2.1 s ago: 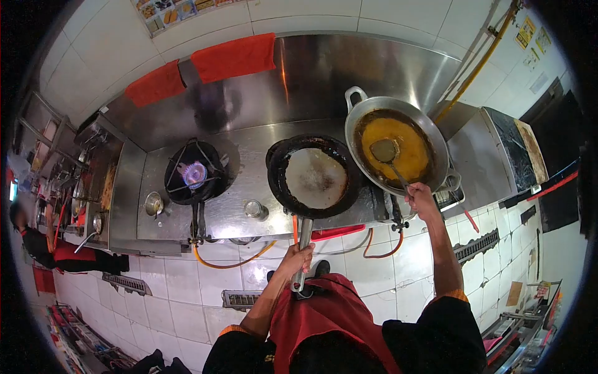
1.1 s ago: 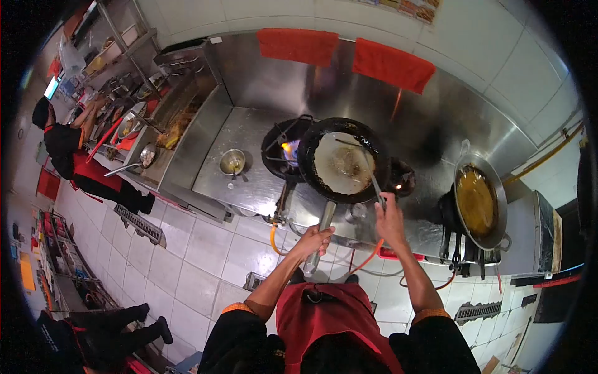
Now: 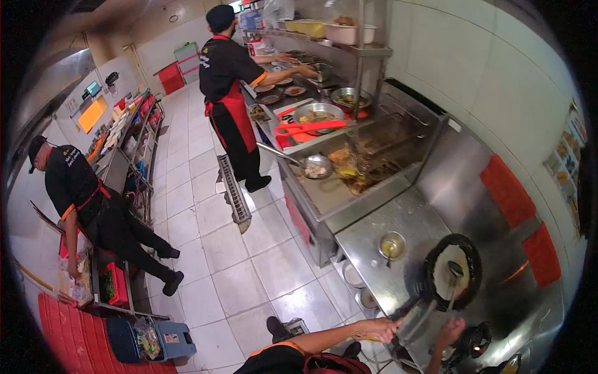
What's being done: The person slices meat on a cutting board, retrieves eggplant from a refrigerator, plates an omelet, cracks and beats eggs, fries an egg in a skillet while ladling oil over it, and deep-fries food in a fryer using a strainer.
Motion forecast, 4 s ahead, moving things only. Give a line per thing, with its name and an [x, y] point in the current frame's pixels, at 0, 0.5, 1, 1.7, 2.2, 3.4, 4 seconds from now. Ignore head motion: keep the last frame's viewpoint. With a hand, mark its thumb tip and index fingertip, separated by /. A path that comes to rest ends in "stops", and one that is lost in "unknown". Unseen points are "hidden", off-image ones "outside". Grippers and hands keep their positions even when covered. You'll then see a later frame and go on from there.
square white plate: hidden hidden hidden hidden [263, 17] [254, 15] [232, 36]
stack of dark metal trays: hidden hidden hidden [284, 13] [284, 13] [276, 13] [248, 16]
left hand: [399, 322]/[395, 333] [199, 209]/[204, 209] [146, 145]/[148, 147] [192, 71]/[192, 70] [245, 29]/[245, 27] [254, 19]/[255, 16] [228, 40]/[227, 39]
right hand: [455, 319]/[458, 320] [232, 209]/[233, 207] [156, 121]/[157, 120] [210, 53]/[211, 53] [263, 15]/[263, 10] [274, 16]/[278, 12] [243, 27]/[248, 31]

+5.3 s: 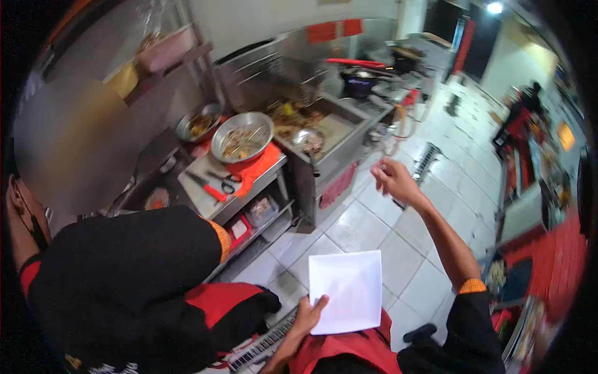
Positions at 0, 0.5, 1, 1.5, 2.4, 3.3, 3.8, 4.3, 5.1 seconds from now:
square white plate: [346, 292] [272, 195] [218, 185] [198, 159] [194, 144] [196, 154] [272, 269] outside hidden
metal tongs: hidden hidden [206, 118] [202, 118] [196, 101] [208, 117] hidden hidden hidden
golden omelet: [197, 128] [197, 128] [197, 128] [197, 128] [186, 112] [199, 160] [283, 269] outside hidden
left hand: [326, 295]/[328, 295] [258, 205]/[262, 214] [204, 196]/[208, 203] [188, 163]/[191, 171] [182, 147]/[191, 150] [177, 172]/[189, 163] [271, 297]/[277, 285] outside unknown
right hand: [374, 170]/[376, 174] [203, 117]/[208, 115] [206, 114]/[207, 109] [206, 121]/[208, 118] [202, 99]/[201, 99] [210, 116]/[205, 115] [216, 149]/[208, 149] outside unknown

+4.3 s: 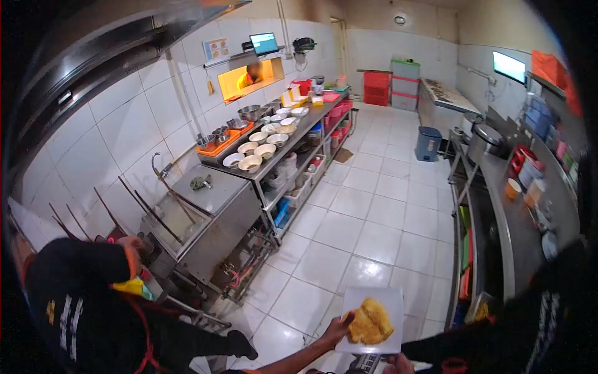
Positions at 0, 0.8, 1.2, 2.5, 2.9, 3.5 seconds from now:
square white plate: [371, 320] [289, 99] [268, 83] hidden hidden hidden
golden omelet: [370, 322] [288, 102] [266, 83] hidden hidden hidden
left hand: [353, 314]/[358, 322] [271, 184]/[267, 193] [272, 138]/[269, 143] unknown
right hand: [397, 361]/[391, 356] [298, 97]/[297, 97] [269, 87]/[270, 87] unknown

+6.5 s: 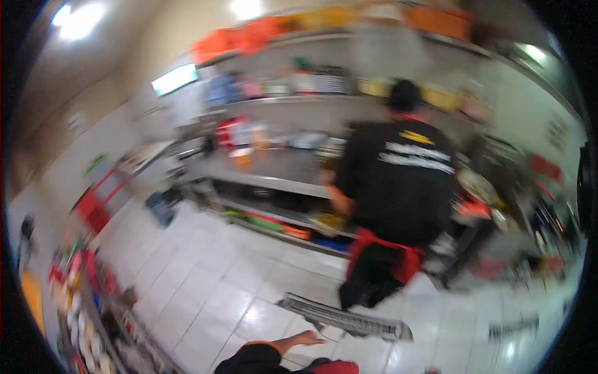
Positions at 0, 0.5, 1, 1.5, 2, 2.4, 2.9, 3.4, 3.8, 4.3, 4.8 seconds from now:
left hand: [321, 345]/[316, 343] [396, 351]/[389, 351] [473, 318]/[468, 323] [508, 303]/[506, 304] outside outside [226, 314]/[225, 314] [256, 282]/[256, 283] [261, 278]/[262, 279] [252, 290]/[252, 291] [276, 266]/[279, 270]
right hand: [433, 372]/[430, 373] [503, 328]/[502, 328] [534, 287]/[532, 289] [520, 280]/[517, 279] [459, 339]/[451, 338] [326, 345]/[323, 342] [276, 280]/[286, 276] [325, 233]/[329, 225] [328, 233]/[332, 227] [329, 230]/[332, 225] [274, 266]/[279, 261]

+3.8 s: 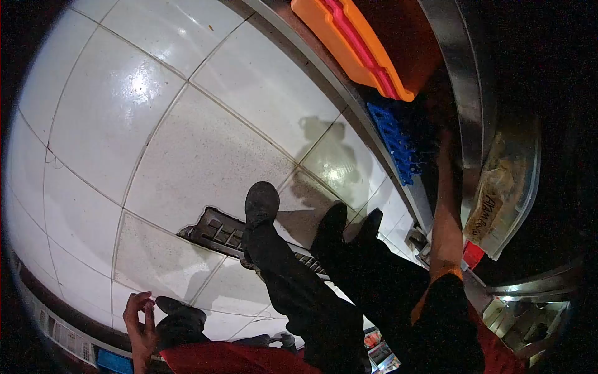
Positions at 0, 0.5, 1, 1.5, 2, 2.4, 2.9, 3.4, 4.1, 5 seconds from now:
brown egg: hidden hidden hidden outside [454, 366] [478, 327] [485, 292] [482, 284] [483, 283] [487, 290]
brown egg: hidden hidden outside outside [452, 359] [474, 320] [483, 291] [483, 287] [482, 282] [487, 291]
left hand: [148, 302]/[150, 299] [144, 336]/[141, 328] outside outside [453, 360]/[452, 356] [476, 321]/[475, 317] [485, 290]/[485, 287] [480, 286]/[481, 281] [481, 284]/[483, 279] [485, 292]/[488, 288]
right hand: [424, 124]/[438, 113] [438, 132]/[448, 121] outside outside [453, 366]/[455, 366] [476, 328]/[479, 327] [486, 293]/[486, 289] [484, 287]/[484, 284] [483, 285]/[486, 281] [486, 292]/[487, 288]

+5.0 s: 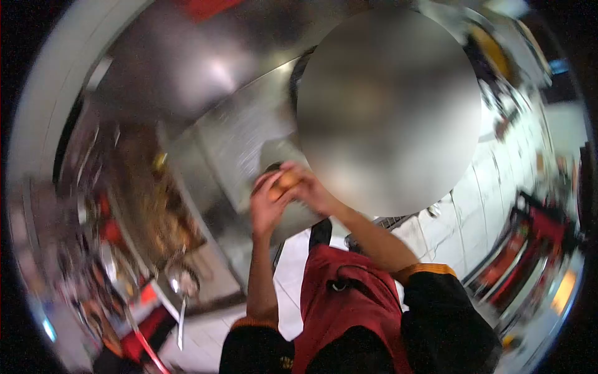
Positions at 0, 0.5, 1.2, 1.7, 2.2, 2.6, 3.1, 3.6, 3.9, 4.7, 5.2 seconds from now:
black skillet with steel handle: [349, 96] [349, 96] [349, 96] [349, 96] [349, 96] [360, 89] [355, 92] [366, 81] stops
brown egg: [289, 179] [442, 318] hidden hidden hidden hidden hidden hidden hidden hidden hidden
brown egg: [275, 193] hidden hidden [429, 94] [412, 51] [414, 47] [400, 40] [392, 77] [387, 88] [377, 98] [363, 97]
left hand: [291, 189]/[279, 172] [355, 252]/[351, 254] [437, 284]/[429, 270] [314, 265]/[309, 264] [409, 182]/[396, 181] [425, 168]/[424, 181] [425, 168]/[427, 179] [406, 100]/[384, 76] [395, 100]/[376, 85] [379, 111]/[366, 92] [365, 109]/[354, 88]
right hand: [296, 184]/[288, 171] [443, 320]/[443, 315] [438, 298]/[451, 275] [426, 105]/[427, 84] [413, 60]/[410, 44] [416, 54]/[413, 37] [403, 47]/[397, 33] [406, 76]/[390, 66] [410, 92]/[395, 75] [396, 98]/[388, 80] [374, 95]/[363, 85]

